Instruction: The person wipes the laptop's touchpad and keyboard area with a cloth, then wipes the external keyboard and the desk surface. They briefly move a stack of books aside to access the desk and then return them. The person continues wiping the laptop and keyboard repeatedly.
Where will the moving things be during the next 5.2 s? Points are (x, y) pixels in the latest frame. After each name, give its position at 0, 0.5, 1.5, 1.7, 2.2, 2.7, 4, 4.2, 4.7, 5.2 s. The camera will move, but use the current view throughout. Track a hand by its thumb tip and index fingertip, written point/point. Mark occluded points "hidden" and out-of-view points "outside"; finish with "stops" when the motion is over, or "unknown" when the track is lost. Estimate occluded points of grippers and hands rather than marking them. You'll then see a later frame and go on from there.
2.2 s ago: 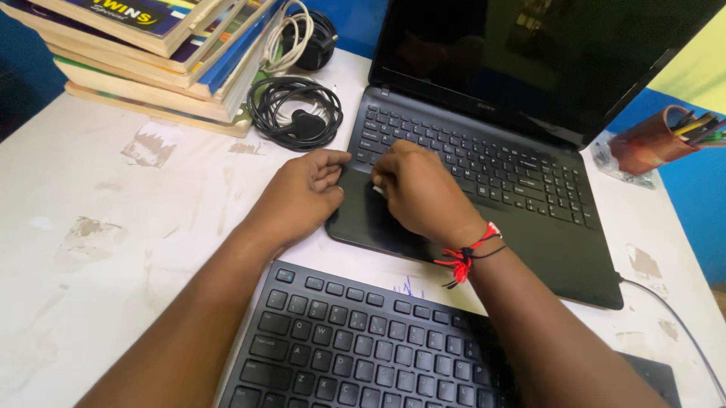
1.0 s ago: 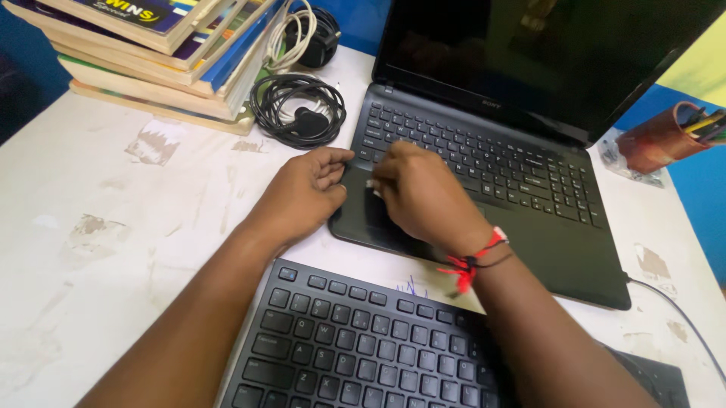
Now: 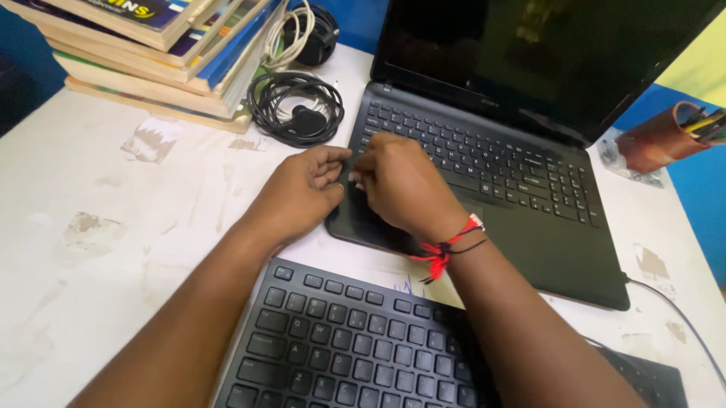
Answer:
light grey cleaning cloth: (356, 179) (340, 184) (344, 198) (415, 167) (410, 161) (415, 192) (434, 185) (464, 198) (546, 280) (576, 351)
left hand: (340, 190)/(351, 153) (340, 189)/(343, 145) (337, 178)/(337, 137) (338, 165)/(334, 137) (318, 138)/(334, 136) (306, 130)/(331, 137) (304, 128)/(323, 128) (312, 133)/(318, 125) (332, 147)/(329, 139) (341, 164)/(334, 142)
right hand: (363, 179)/(358, 172) (344, 182)/(337, 174) (346, 196)/(345, 192) (345, 161)/(340, 159) (346, 155)/(340, 157) (346, 190)/(341, 193) (375, 210)/(364, 192) (474, 207)/(464, 193) (547, 301)/(541, 270) (575, 340)/(566, 322)

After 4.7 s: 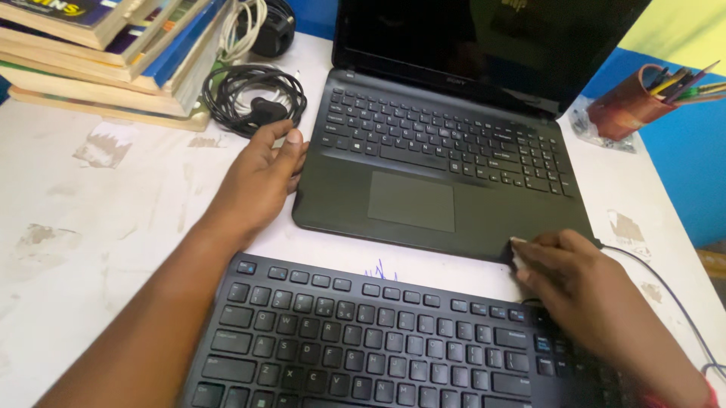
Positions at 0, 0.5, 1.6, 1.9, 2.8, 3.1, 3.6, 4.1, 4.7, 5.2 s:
light grey cleaning cloth: (518, 252) (549, 318) (480, 312) (480, 318) (503, 349) (451, 343) (532, 361) (463, 342) (501, 338) (437, 357)
left hand: (295, 135)/(295, 128) (306, 152)/(300, 131) (305, 157)/(304, 136) (307, 157)/(305, 139) (307, 158)/(306, 142) (307, 159)/(305, 142) (309, 158)/(307, 141) (308, 160)/(305, 143) (309, 165)/(307, 151) (318, 183)/(301, 157)
right hand: (520, 272)/(514, 243) (547, 307)/(538, 291) (503, 297)/(508, 278) (515, 318)/(524, 306) (543, 326)/(533, 304) (467, 377)/(462, 330) (534, 345)/(548, 347) (474, 341)/(475, 325) (408, 392)/(399, 299) (446, 340)/(434, 291)

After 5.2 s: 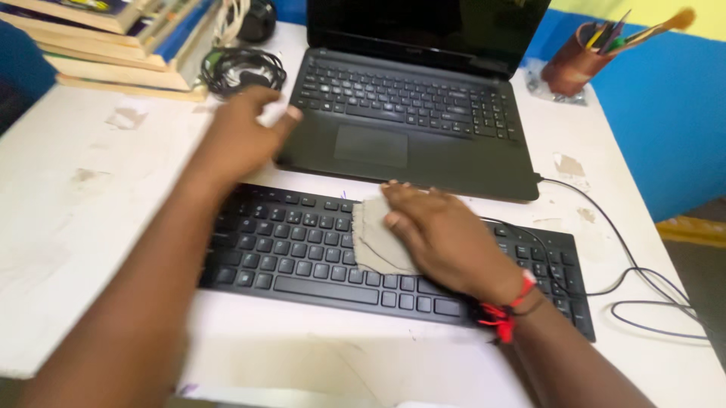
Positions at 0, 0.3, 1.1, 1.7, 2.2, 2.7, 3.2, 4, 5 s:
light grey cleaning cloth: (386, 236) (379, 256) (408, 287) (414, 288) (464, 260) (497, 257) (504, 264) (478, 266) (352, 283)
left hand: (291, 115)/(280, 100) (323, 170)/(288, 172) (234, 233)/(214, 207) (287, 262)/(259, 219) (279, 263)/(260, 224) (273, 259)/(257, 224) (269, 262)/(259, 227) (264, 263)/(259, 230) (263, 264)/(259, 232)
right hand: (389, 217)/(384, 189) (369, 259)/(363, 206) (387, 320)/(397, 275) (410, 320)/(412, 279) (451, 281)/(469, 259) (499, 278)/(510, 256) (508, 280)/(511, 262) (497, 306)/(480, 270) (398, 292)/(364, 272)

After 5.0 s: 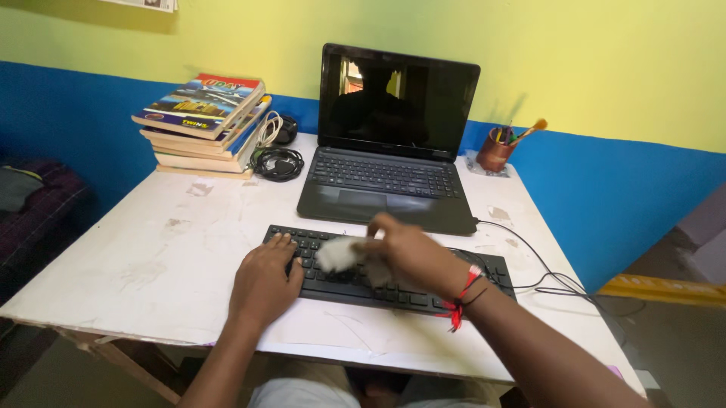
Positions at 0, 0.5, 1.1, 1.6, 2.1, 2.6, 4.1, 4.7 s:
light grey cleaning cloth: (349, 257) (381, 203) (349, 231) (325, 253) (323, 244) hidden (403, 198) (353, 132)
left hand: (296, 260)/(293, 244) (297, 262)/(293, 247) (295, 260)/(291, 244) (272, 248)/(257, 230) (262, 250)/(258, 231) (261, 250)/(258, 232) (270, 246)/(266, 241) (277, 251)/(266, 241)
right hand: (376, 262)/(356, 251) (407, 215)/(387, 214) (436, 205)/(438, 209) (342, 262)/(339, 260) (335, 248)/(324, 234) (367, 208)/(356, 201) (415, 181)/(405, 172) (406, 171)/(390, 156)

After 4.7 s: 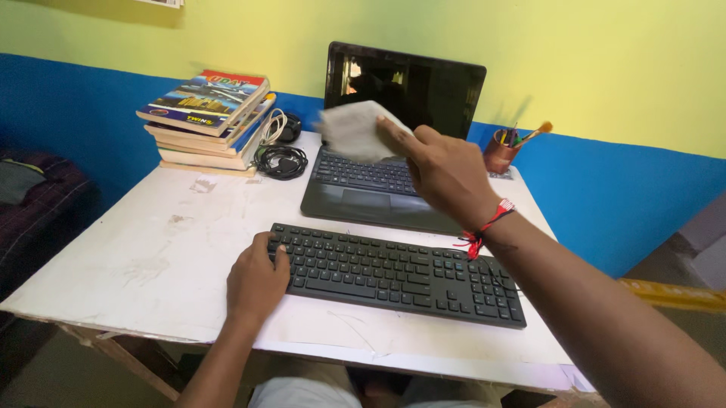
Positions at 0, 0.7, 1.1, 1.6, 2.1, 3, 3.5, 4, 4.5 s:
light grey cleaning cloth: (361, 130) (422, 218) (438, 157) (451, 204) (374, 247) (383, 231) (383, 237) (383, 248) (370, 246)
left hand: (281, 247)/(270, 237) (282, 246)/(270, 237) (282, 245)/(270, 235) (290, 239)/(275, 219) (367, 217)/(381, 226) (366, 212)/(376, 225) (365, 238)/(372, 224) (365, 227)/(368, 222) (354, 230)/(340, 209)
right hand: (413, 170)/(397, 155) (476, 207)/(444, 202) (501, 168)/(477, 150) (486, 185)/(469, 180) (413, 224)/(376, 206) (395, 233)/(393, 215) (398, 240)/(393, 227) (412, 241)/(388, 235) (380, 241)/(384, 245)

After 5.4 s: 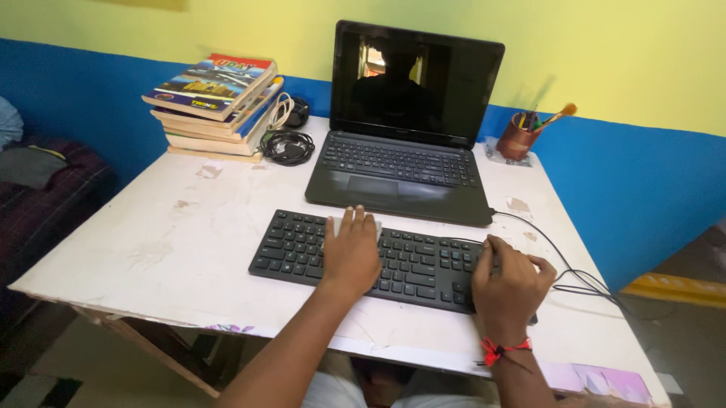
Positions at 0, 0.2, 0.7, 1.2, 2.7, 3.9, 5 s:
light grey cleaning cloth: (355, 228) (397, 240) (303, 219) (333, 227) (277, 226) (281, 228) (275, 229)
left hand: (364, 248)/(367, 208) (419, 263)/(418, 233) (302, 230)/(309, 204) (361, 248)/(370, 222) (292, 235)/(285, 219) (300, 243)/(294, 228) (297, 244)/(286, 226)
right hand: (486, 246)/(488, 241) (485, 249)/(486, 244) (468, 255)/(469, 249) (446, 257)/(446, 252) (445, 261)/(448, 256) (423, 274)/(431, 258) (420, 280)/(430, 260)

